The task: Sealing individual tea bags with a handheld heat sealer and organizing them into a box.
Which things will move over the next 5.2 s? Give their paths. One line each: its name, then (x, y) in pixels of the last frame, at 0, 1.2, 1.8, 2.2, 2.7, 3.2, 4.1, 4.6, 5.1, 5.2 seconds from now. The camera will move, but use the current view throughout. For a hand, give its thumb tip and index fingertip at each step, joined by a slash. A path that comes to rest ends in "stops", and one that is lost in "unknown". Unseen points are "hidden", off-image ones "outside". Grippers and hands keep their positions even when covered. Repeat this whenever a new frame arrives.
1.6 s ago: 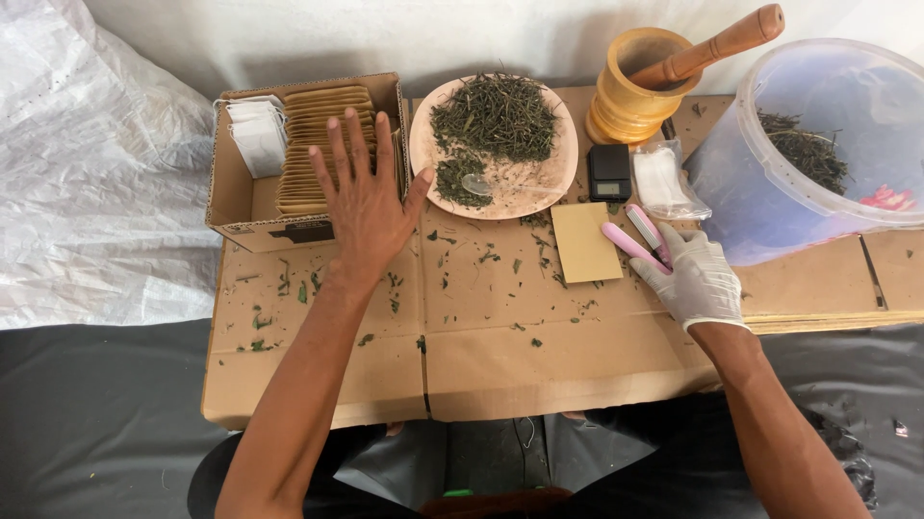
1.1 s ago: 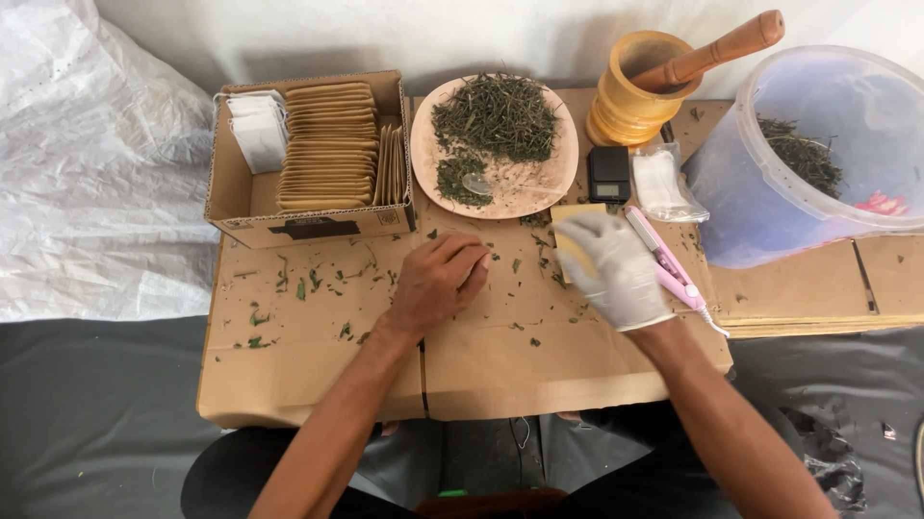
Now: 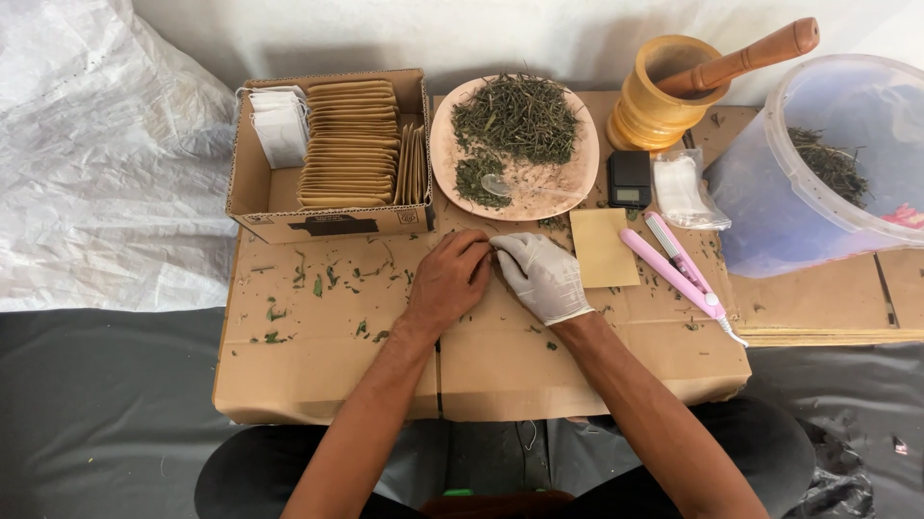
white tea bag with string: hidden hidden hidden hidden (287, 129) (283, 98) (502, 209) (507, 219) (532, 244) (535, 240)
left hand: (487, 256)/(490, 251) (268, 129)/(264, 109) (286, 133)/(260, 111) (264, 132)/(259, 116) (243, 114)/(246, 93) (250, 22)/(242, 26) (507, 144)/(497, 140) (476, 161)/(467, 123) (506, 232)/(513, 228) (496, 228)/(507, 228)
right hand: (503, 251)/(494, 240) (502, 250)/(494, 240) (502, 249)/(492, 240) (503, 250)/(491, 239) (502, 251)/(492, 240) (504, 252)/(494, 242) (535, 175)/(495, 134) (524, 198)/(527, 186) (541, 223)/(541, 211) (550, 222)/(549, 209)

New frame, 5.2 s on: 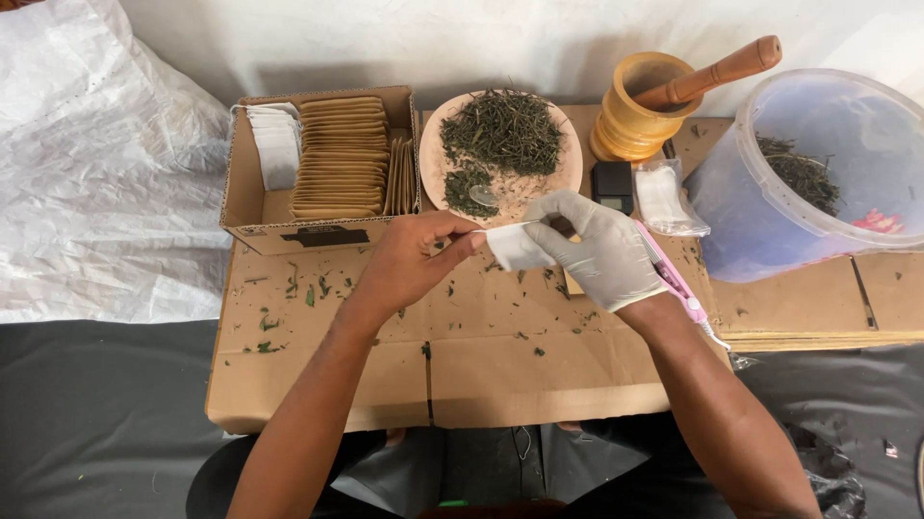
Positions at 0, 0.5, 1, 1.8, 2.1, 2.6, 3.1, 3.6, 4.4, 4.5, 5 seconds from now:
pink handheld heat sealer: (668, 274) (668, 274) (668, 274) (660, 265) (685, 261) (570, 281) (539, 280) (535, 279) (521, 284) (517, 281) (509, 278)
white tea bag with string: (518, 247) (535, 250) (519, 263) (492, 259) (493, 262) (509, 278) (515, 290) (514, 292) (501, 294) hidden hidden
left hand: (479, 235)/(490, 235) (487, 291)/(485, 267) (503, 263)/(494, 219) (480, 258)/(478, 218) (484, 265)/(480, 224) (501, 284)/(504, 240) (501, 290)/(506, 243) (504, 290)/(509, 243) (503, 298)/(499, 255) (499, 294)/(496, 256) (499, 288)/(494, 259)
right hand: (532, 229)/(532, 217) (544, 223)/(548, 218) (528, 239)/(534, 228) (651, 292)/(677, 267) (686, 291)/(697, 262) (566, 312)/(575, 262) (539, 303)/(544, 267) (538, 297)/(541, 273) (529, 301)/(527, 276) (530, 297)/(525, 273) (521, 294)/(518, 266)

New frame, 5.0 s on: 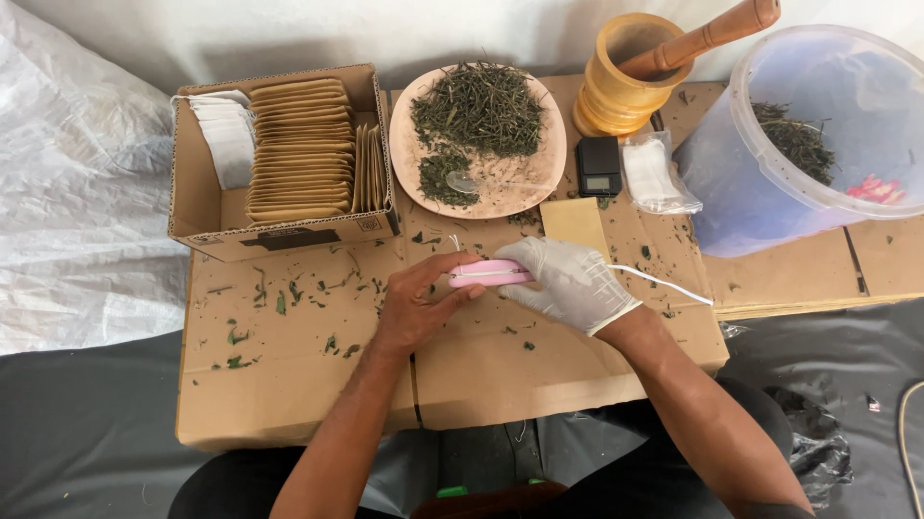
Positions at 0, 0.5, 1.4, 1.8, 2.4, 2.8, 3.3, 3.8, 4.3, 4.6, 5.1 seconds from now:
pink handheld heat sealer: (494, 272) (482, 266) (495, 253) (495, 249) (494, 242) stops
left hand: (482, 286)/(476, 256) (475, 275)/(468, 247) (475, 274)/(427, 211) (478, 263)/(476, 244) (482, 261)/(477, 253) (476, 255)/(475, 259) stops
right hand: (507, 289)/(502, 259) (495, 275)/(486, 250) (494, 272)/(494, 242) (487, 272)/(492, 242) (494, 258)/(488, 245) (503, 255)/(491, 248) stops

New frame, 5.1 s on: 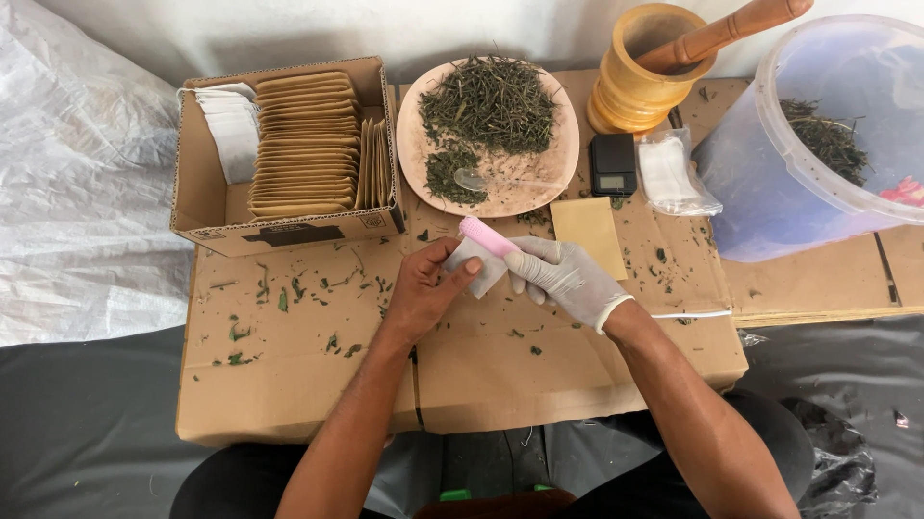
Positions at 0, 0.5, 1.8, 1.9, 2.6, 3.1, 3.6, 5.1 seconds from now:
pink handheld heat sealer: (492, 239) (491, 238) (475, 227) (477, 220) (492, 205) (489, 201) (520, 234) (662, 267)
white tea bag with string: (478, 265) (478, 264) (477, 234) (479, 232) (481, 234) (483, 232) (476, 215) (477, 219)
left hand: (481, 261)/(479, 263) (477, 257)/(478, 257) (470, 216)/(474, 220) (469, 211)/(476, 218) (471, 210)/(481, 214) (472, 212)/(477, 216) (460, 210)/(469, 207) (464, 213)/(469, 209)
right hand: (504, 254)/(493, 245) (505, 255)/(494, 244) (493, 225)/(505, 199) (495, 224)/(506, 195) (497, 227)/(507, 197) (497, 227)/(505, 196) (551, 242)/(558, 191) (632, 266)/(654, 224)

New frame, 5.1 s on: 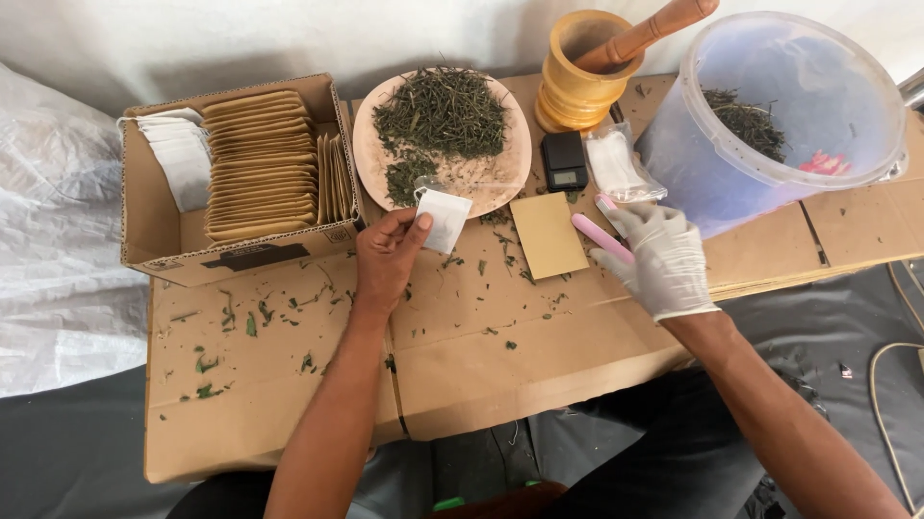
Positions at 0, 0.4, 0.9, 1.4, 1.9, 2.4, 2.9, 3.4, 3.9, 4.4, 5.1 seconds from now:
pink handheld heat sealer: (611, 235) (591, 252) stops
white tea bag with string: (442, 221) (439, 221) (443, 224) (452, 246) (470, 259) (466, 263) (464, 258) (523, 189) (487, 272) (493, 276) (482, 290)
flat kraft paper sachet: (549, 235) (549, 235) (549, 235) (500, 245) (459, 268) (451, 275) (452, 246) (438, 242) (446, 254) (451, 248) (446, 263)
left hand: (428, 216)/(433, 212) (426, 217)/(430, 210) (428, 220)/(435, 215) (439, 242)/(447, 239) (456, 255)/(461, 249) (460, 257)/(465, 248) (453, 252)/(458, 241) (433, 239)/(445, 221) (436, 241)/(433, 190) (476, 252)/(453, 259) (444, 242)/(444, 259)
right hand: (593, 252)/(609, 211) (557, 278)/(560, 251) (597, 215)/(577, 215) (540, 221)/(524, 220) (503, 216)/(483, 203) (463, 238)/(440, 206) (475, 239)/(469, 219) (554, 171)/(534, 163) (482, 250)/(490, 234) (473, 252)/(481, 245) (449, 273)/(468, 272)

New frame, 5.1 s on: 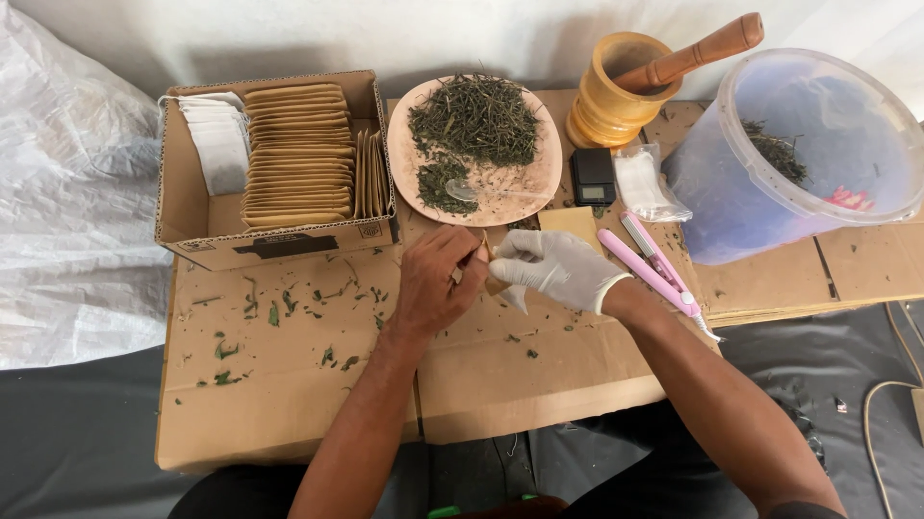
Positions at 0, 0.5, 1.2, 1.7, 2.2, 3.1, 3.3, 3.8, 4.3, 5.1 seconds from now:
white tea bag with string: (514, 296) (532, 290) (534, 296) (545, 294) (544, 297) hidden hidden (559, 242) (533, 232) (515, 231)
flat kraft paper sachet: (489, 265) (502, 267) (511, 269) (509, 274) (507, 279) (512, 276) (513, 271) (512, 269) (507, 265) (493, 247)
left hand: (483, 245)/(480, 262) (493, 251)/(485, 262) (505, 265)/(496, 269) (528, 306)/(527, 215) (518, 309)/(532, 226) (546, 305)/(520, 241) (542, 302)/(505, 254) (542, 301)/(497, 257) (543, 300)/(492, 249) (524, 262)/(485, 235)
right hand: (484, 276)/(499, 277) (510, 263)/(516, 258) (516, 266)/(522, 252) (528, 271)/(530, 266) (532, 285)/(537, 260) (527, 263)/(526, 256) (521, 259)/(521, 245) (565, 229)/(562, 209) (542, 230)/(543, 216) (510, 238)/(515, 212)

